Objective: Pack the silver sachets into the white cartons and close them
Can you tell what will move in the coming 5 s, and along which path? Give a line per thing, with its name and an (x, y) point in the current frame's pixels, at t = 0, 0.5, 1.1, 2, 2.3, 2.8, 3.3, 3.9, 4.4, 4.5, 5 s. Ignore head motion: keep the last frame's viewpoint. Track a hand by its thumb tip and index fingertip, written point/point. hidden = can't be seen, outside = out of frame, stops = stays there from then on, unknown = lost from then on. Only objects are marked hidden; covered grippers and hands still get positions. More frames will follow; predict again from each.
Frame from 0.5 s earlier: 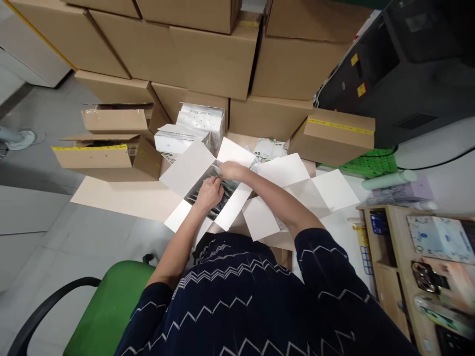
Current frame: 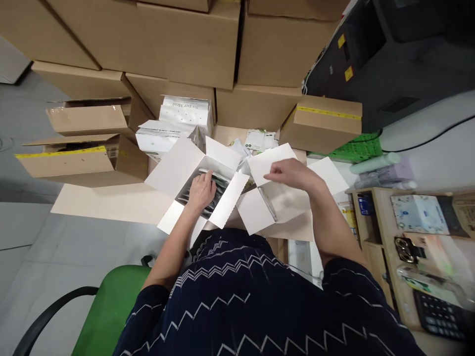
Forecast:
silver avocado sachet: hidden hidden (270, 207) (287, 195) (276, 200) (241, 154) (216, 164) (213, 176) hidden hidden hidden
silver avocado sachet: hidden hidden hidden hidden hidden (272, 207) (272, 207) (269, 206) (266, 205) (266, 206) (290, 182)
right hand: (265, 178)/(272, 181) (262, 194)/(266, 197) (264, 203)/(258, 194) (291, 189)/(293, 195) (278, 196)/(280, 202) (263, 153)/(247, 152) (225, 161)/(219, 162) (218, 174)/(216, 172) (269, 212)/(269, 214) (267, 214)/(268, 215) (303, 185)/(315, 194)

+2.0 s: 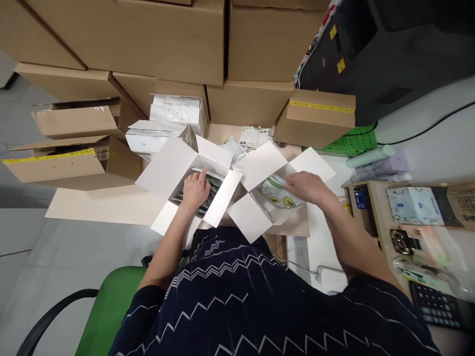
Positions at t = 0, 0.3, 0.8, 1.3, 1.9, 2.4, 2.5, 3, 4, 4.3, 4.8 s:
silver avocado sachet: (281, 192) (270, 197) (228, 152) (207, 164) (206, 176) hidden hidden hidden hidden hidden hidden
silver avocado sachet: hidden hidden (265, 205) (265, 205) (262, 204) (259, 203) (259, 203) (279, 179) (199, 138) (199, 149) (201, 160)
right hand: (284, 186)/(287, 191) (271, 193)/(274, 199) (250, 150)/(235, 150) (215, 160)/(210, 161) (211, 173)/(209, 172) (263, 210)/(264, 211) (261, 212)/(263, 213) (294, 181)/(305, 189) (221, 144)/(219, 146) (222, 151)/(216, 152) (216, 167)/(213, 169)

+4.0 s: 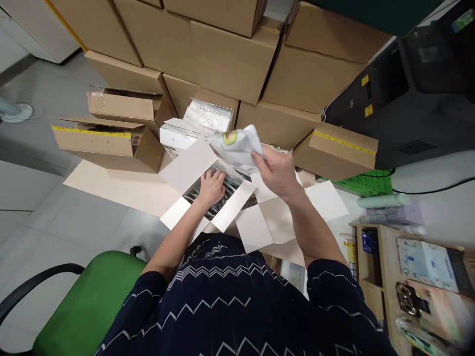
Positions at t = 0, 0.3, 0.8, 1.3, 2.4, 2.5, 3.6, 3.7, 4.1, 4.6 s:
white Super Meal carton: (213, 192) (213, 192) (213, 192) (213, 192) (215, 190) (212, 189) (208, 187) (207, 187) (204, 186) (208, 189)
silver avocado sachet: (237, 145) (234, 155) (228, 165) (221, 170) hidden hidden hidden hidden hidden hidden
left hand: (220, 185)/(227, 176) (221, 184)/(226, 176) (221, 185)/(226, 179) (221, 186)/(225, 179) (209, 219)/(217, 211) (203, 218)/(211, 210) (196, 212)/(197, 207) (194, 210)/(195, 206) (194, 202)/(161, 177) (191, 209)/(191, 194)
right hand: (254, 155)/(248, 156) (251, 161)/(244, 161) (238, 174)/(234, 175) (224, 176)/(225, 173) (247, 169)/(249, 163) (241, 173)/(240, 169) (232, 191)/(226, 186) (230, 189)/(225, 184) (216, 174)/(216, 144) (248, 182)/(244, 180)

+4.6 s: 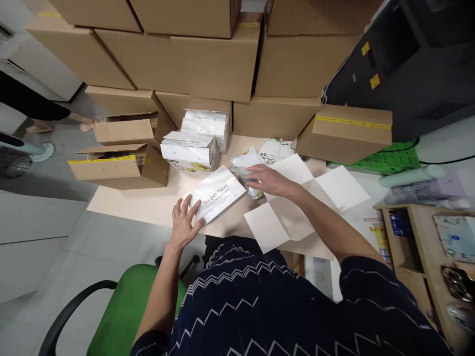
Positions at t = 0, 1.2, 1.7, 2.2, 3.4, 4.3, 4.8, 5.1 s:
white Super Meal carton: (215, 196) (274, 224) hidden hidden (327, 202) stops
white carton with wide flaps: (297, 208) hidden outside (320, 176) (198, 225) (213, 223) stops
white carton with avocado print: (189, 152) (189, 152) (189, 152) (189, 152) (175, 157) (180, 153) stops
left hand: (203, 217)/(200, 202) (247, 243)/(266, 219) unknown

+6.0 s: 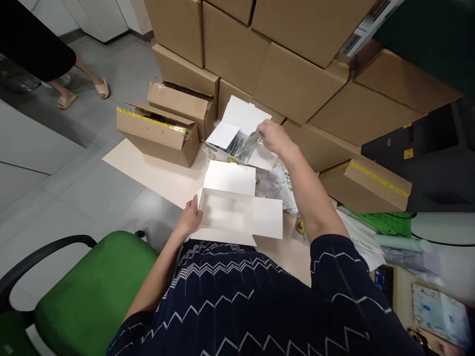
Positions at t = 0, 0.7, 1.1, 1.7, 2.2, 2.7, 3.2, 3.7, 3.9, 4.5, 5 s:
silver avocado sachet: (249, 145) (211, 207) (214, 201) (207, 207) (207, 203) (207, 203) (207, 203) (207, 203) hidden hidden hidden
silver avocado sachet: hidden hidden hidden hidden hidden (247, 146) (240, 195) (210, 208) (209, 209) (210, 204) (210, 204)
silver avocado sachet: hidden hidden hidden hidden hidden hidden hidden hidden hidden (237, 149) (250, 143)
left hand: (200, 210)/(195, 195) (201, 203)/(197, 194) (202, 202)/(198, 194) (214, 216)/(198, 193) (204, 215)/(198, 192) (204, 214)/(198, 192) (206, 213)/(198, 192) (205, 210)/(199, 192) (209, 210)/(200, 192) (209, 215)/(200, 192) (206, 213)/(198, 194)
right hand: (262, 134)/(256, 136) (221, 195)/(217, 201) (221, 199)/(216, 205) (213, 211)/(207, 211) (232, 156)/(226, 158) (252, 146)/(248, 149) (253, 188)/(244, 192) (218, 207)/(215, 211) (214, 210)/(207, 208) (242, 151)/(236, 151) (256, 146)/(249, 148)

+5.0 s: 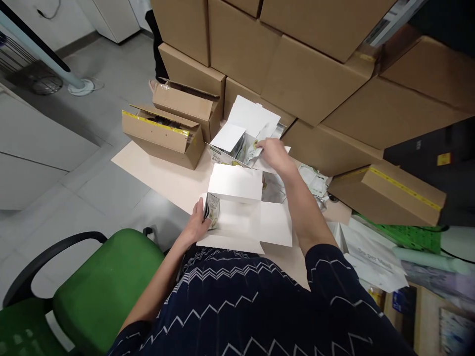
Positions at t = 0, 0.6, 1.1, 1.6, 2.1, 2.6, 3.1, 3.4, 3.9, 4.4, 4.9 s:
silver avocado sachet: (256, 145) (229, 208) (218, 212) (219, 212) (219, 212) (219, 212) (219, 212) (219, 212) hidden hidden hidden
silver avocado sachet: hidden hidden hidden hidden (240, 149) (252, 146) (235, 211) (229, 207) (224, 214) (215, 210) (216, 210)
left hand: (209, 218)/(201, 197) (209, 216)/(202, 196) (219, 215)/(201, 196) (216, 215)/(201, 195) (216, 215)/(202, 195) (216, 215)/(202, 196) (212, 212)/(202, 195) stops
right hand: (262, 150)/(255, 151) (239, 212)/(231, 218) (226, 223)/(218, 225) (249, 150)/(243, 149) (248, 149)/(242, 147) (270, 134)/(262, 135) (247, 205)/(240, 210) (242, 205)/(236, 212) (234, 215)/(234, 207) (219, 217)/(219, 218) (266, 194)/(266, 188)

